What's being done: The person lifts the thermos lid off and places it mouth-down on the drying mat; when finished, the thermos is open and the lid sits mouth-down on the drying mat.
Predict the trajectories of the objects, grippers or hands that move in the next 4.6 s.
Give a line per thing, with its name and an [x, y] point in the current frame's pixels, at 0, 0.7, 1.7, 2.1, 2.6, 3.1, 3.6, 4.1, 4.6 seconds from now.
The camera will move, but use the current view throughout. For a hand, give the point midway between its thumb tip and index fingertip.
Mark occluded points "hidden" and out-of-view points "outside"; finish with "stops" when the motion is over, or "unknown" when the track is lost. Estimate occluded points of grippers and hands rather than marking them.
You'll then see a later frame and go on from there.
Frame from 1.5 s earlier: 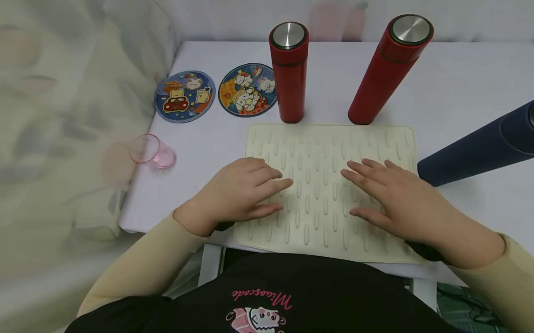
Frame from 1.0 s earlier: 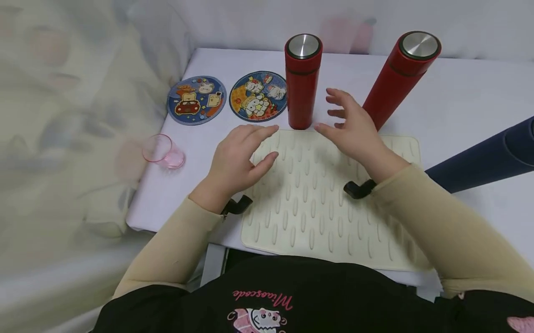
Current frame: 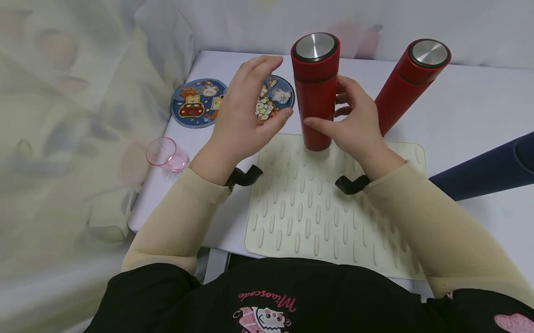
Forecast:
red thermos body: [316, 109] [338, 195] [340, 197] [341, 193] [340, 187] [336, 188] [336, 187] [322, 168] [319, 106]
red lid with steel top: [315, 54] [316, 167] [307, 185] [307, 182] [305, 178] [301, 176] [300, 178] [278, 163] [260, 162]
left hand: [281, 84] [315, 170] [302, 185] [296, 190] [300, 182] [301, 176] [294, 184] [274, 161] [263, 161]
right hand: [310, 97] [325, 186] [325, 199] [325, 194] [325, 190] [323, 189] [324, 188] [318, 170] [316, 100]

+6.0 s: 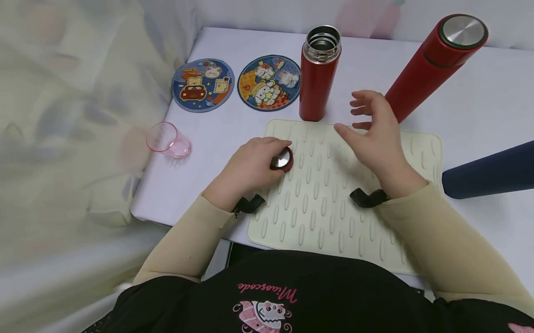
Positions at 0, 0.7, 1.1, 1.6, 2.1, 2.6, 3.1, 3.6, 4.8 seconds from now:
red thermos body: [416, 87] [415, 89] [418, 88] [388, 144] [355, 198] [354, 200] [351, 196] [351, 194] [346, 197]
red lid with steel top: [458, 39] [459, 38] [458, 41] [410, 96] [321, 185] [319, 200] [311, 193] [311, 196] [304, 191]
left hand: [282, 156] [306, 173] [305, 173] [304, 158] [310, 182] [305, 200] [308, 194] [305, 199] [302, 181]
right hand: [341, 106] [424, 79] [421, 76] [384, 139] [336, 191] [331, 197] [333, 194] [334, 194] [330, 198]

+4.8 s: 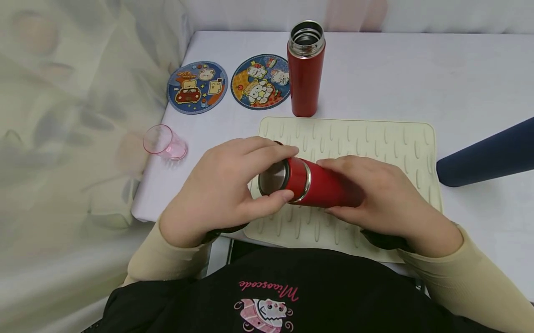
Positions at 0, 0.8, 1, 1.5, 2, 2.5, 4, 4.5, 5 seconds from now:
red thermos body: [330, 187] [440, 73] [430, 69] [419, 73] [414, 72] [412, 71] stops
red lid with steel top: [282, 179] [306, 157] [315, 161] [331, 166] [335, 164] [342, 165] stops
left hand: [288, 173] [310, 153] [319, 159] [334, 166] [340, 162] [347, 163] [346, 171] [332, 176] [320, 177]
right hand: [320, 190] [439, 71] [430, 66] [419, 68] [413, 67] [412, 65] [413, 103] [419, 141] [526, 164]

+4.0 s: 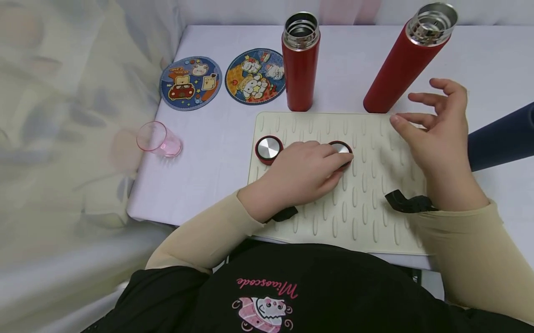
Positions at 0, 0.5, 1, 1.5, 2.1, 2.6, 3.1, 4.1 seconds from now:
blue thermos body: [500, 141] [500, 141] [500, 141] [481, 147] [478, 146] [402, 169] [363, 180] [361, 185]
blue lid with steel top: hidden hidden hidden hidden [522, 114] [423, 137] [333, 157] [316, 174]
left hand: [342, 165] [328, 170] [318, 172] [316, 180] [318, 180] [322, 169] [326, 162] [326, 177]
right hand: [408, 95] [414, 133] [519, 153] [502, 143] [500, 146] [400, 156] [351, 172] [342, 180]

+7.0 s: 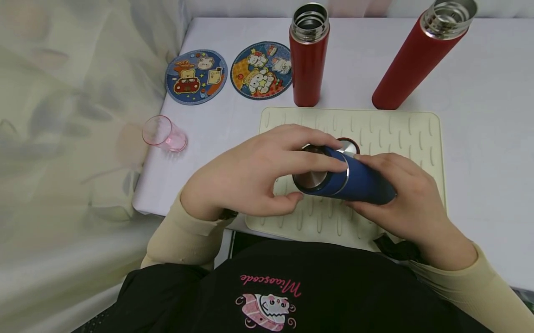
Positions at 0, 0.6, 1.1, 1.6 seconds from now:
left hand: [318, 178] [329, 174] [321, 174] [326, 175]

